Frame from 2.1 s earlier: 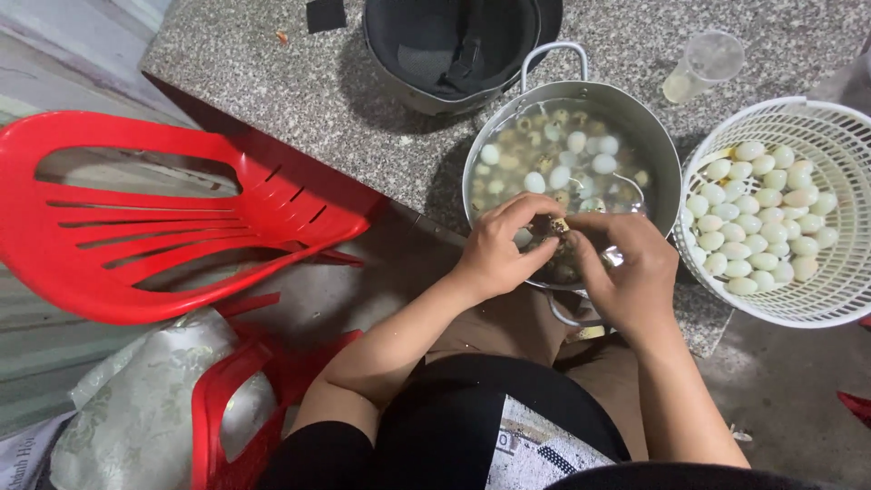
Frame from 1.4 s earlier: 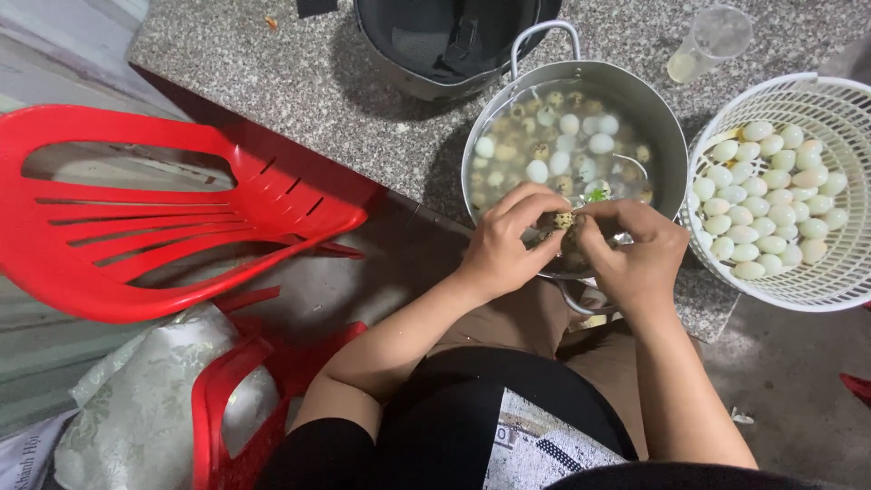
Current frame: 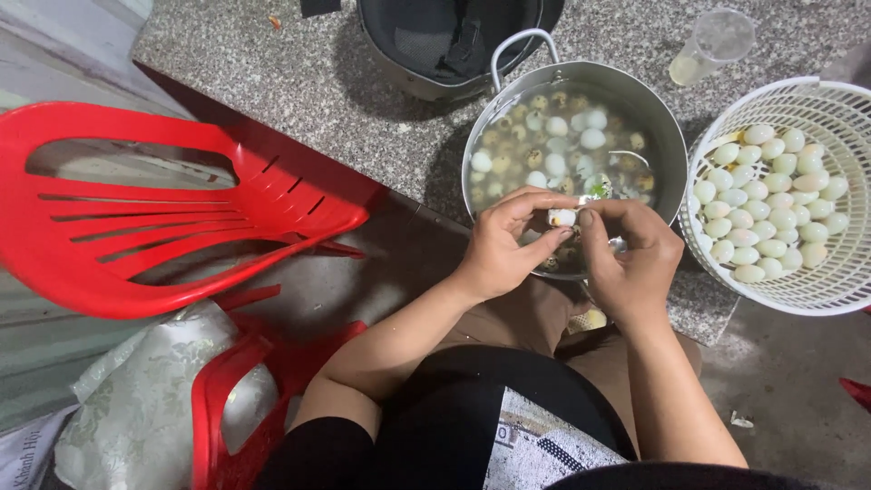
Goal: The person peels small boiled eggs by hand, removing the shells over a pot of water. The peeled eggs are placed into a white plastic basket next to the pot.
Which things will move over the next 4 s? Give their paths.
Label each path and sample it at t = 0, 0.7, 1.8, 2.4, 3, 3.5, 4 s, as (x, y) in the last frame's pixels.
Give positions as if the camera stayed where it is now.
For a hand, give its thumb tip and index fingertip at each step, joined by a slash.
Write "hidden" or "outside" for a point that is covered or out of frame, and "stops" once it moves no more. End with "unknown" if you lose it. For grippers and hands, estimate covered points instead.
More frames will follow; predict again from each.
left hand: (569, 230)/(572, 199) (573, 236)/(572, 195) (572, 234)/(572, 196) (572, 223)/(576, 179) (550, 208)/(554, 152) (560, 207)/(562, 163) (558, 206)/(565, 182)
right hand: (590, 211)/(586, 207) (609, 201)/(603, 205) (596, 213)/(590, 211) (604, 209)/(597, 213) (631, 207)/(660, 176) (572, 245)/(585, 229) (591, 222)/(591, 177)

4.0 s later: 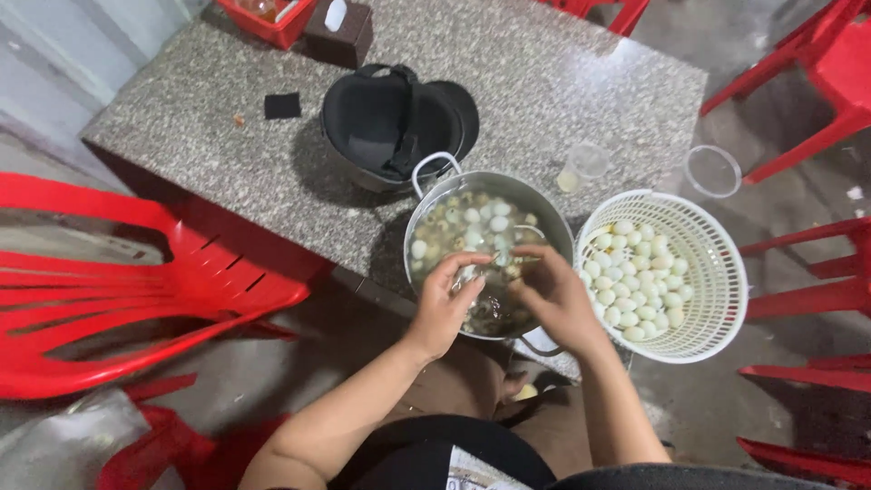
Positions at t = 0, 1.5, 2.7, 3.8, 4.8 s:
left hand: (485, 277)/(489, 257) (497, 297)/(500, 275) (498, 295)/(491, 278) (501, 293)/(495, 279) (504, 296)/(503, 273)
right hand: (512, 290)/(509, 254) (514, 293)/(508, 283) stops

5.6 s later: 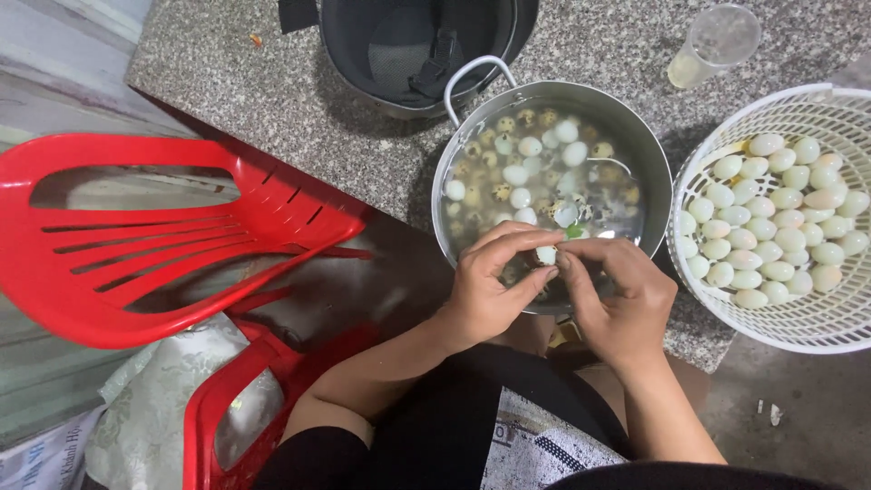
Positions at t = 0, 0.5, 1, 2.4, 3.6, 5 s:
left hand: (555, 265)/(559, 231) (549, 261)/(559, 231) (548, 265)/(563, 240) (549, 274)/(549, 232) (551, 272)/(554, 249) (551, 269)/(557, 247)

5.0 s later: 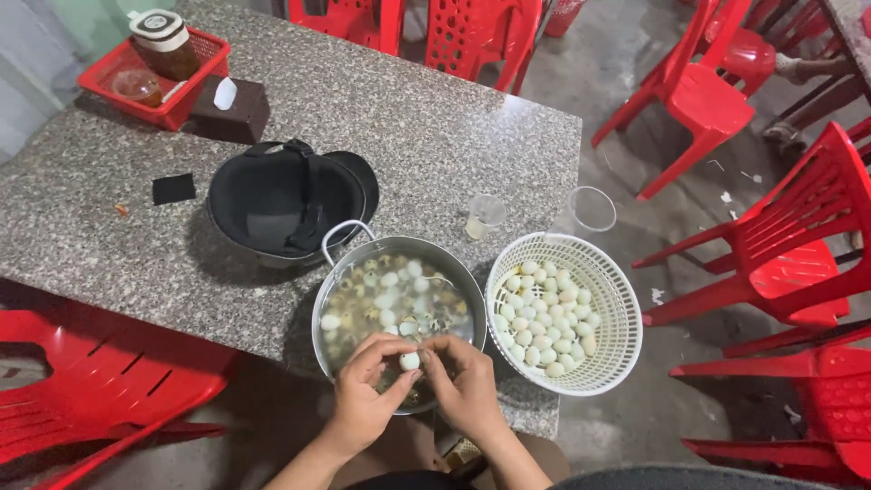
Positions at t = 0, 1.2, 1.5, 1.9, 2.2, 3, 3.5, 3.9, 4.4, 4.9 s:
left hand: (417, 368)/(418, 349) (412, 368)/(413, 359) (406, 366)/(412, 353) (406, 366)/(407, 347) (411, 367)/(410, 352) (387, 354)/(390, 342) (391, 361)/(385, 338) (395, 361)/(388, 338) (406, 366)/(407, 342) (414, 359)/(408, 344)
right hand: (423, 351)/(418, 356) (465, 335)/(459, 335) (453, 338)/(450, 316) (417, 356)/(409, 345) (425, 351)/(414, 346) (420, 349)/(431, 353) (450, 366)/(438, 341) (450, 355)/(431, 333) (427, 390)/(427, 356) (418, 347)/(413, 332)

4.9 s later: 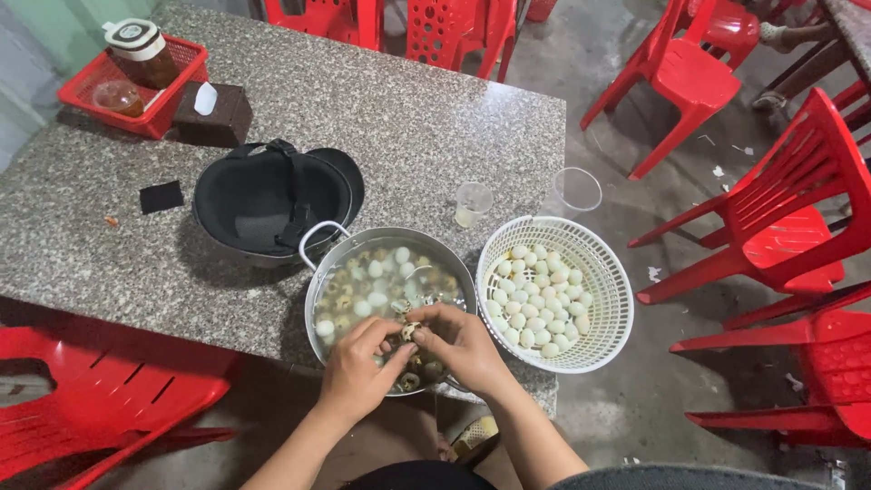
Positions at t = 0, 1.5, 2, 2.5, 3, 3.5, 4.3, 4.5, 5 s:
small speckled quail egg: (410, 332) (394, 341) (400, 342) (401, 342) (400, 335) (401, 341) (401, 340) (399, 340) (406, 341)
right hand: (412, 333)/(406, 319) (406, 344)/(406, 332) (412, 342)/(414, 337) (413, 336)/(406, 335) (413, 334)/(410, 323) stops

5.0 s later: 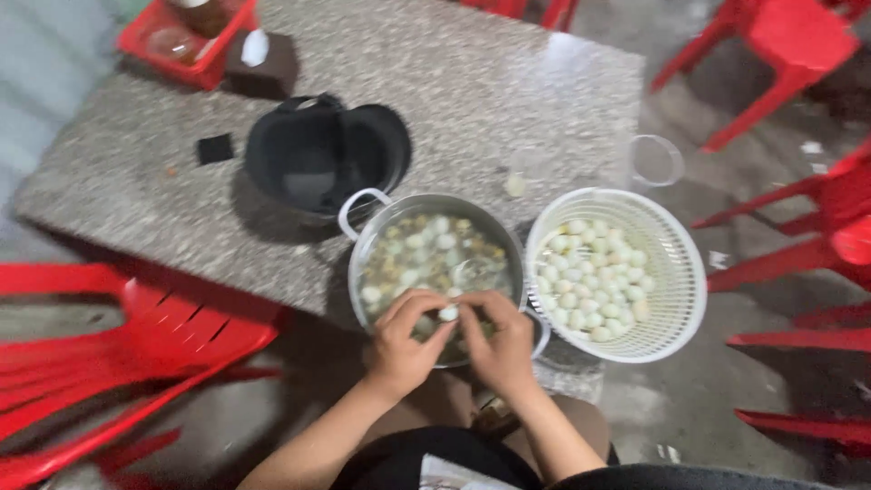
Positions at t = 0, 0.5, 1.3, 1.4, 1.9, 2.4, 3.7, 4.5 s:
left hand: (456, 317)/(450, 305) (448, 318)/(448, 295) (453, 324)/(455, 295) (452, 325)/(453, 292) (446, 322)/(440, 298) (454, 319)/(454, 306) (453, 323)/(451, 293) (424, 292)/(441, 279)
right hand: (463, 308)/(455, 302) (454, 308)/(451, 301) (459, 306)/(460, 299) (456, 309)/(457, 302) (478, 292)/(480, 286) (471, 305)/(462, 303) (458, 307)/(456, 299) (464, 288)/(467, 286)

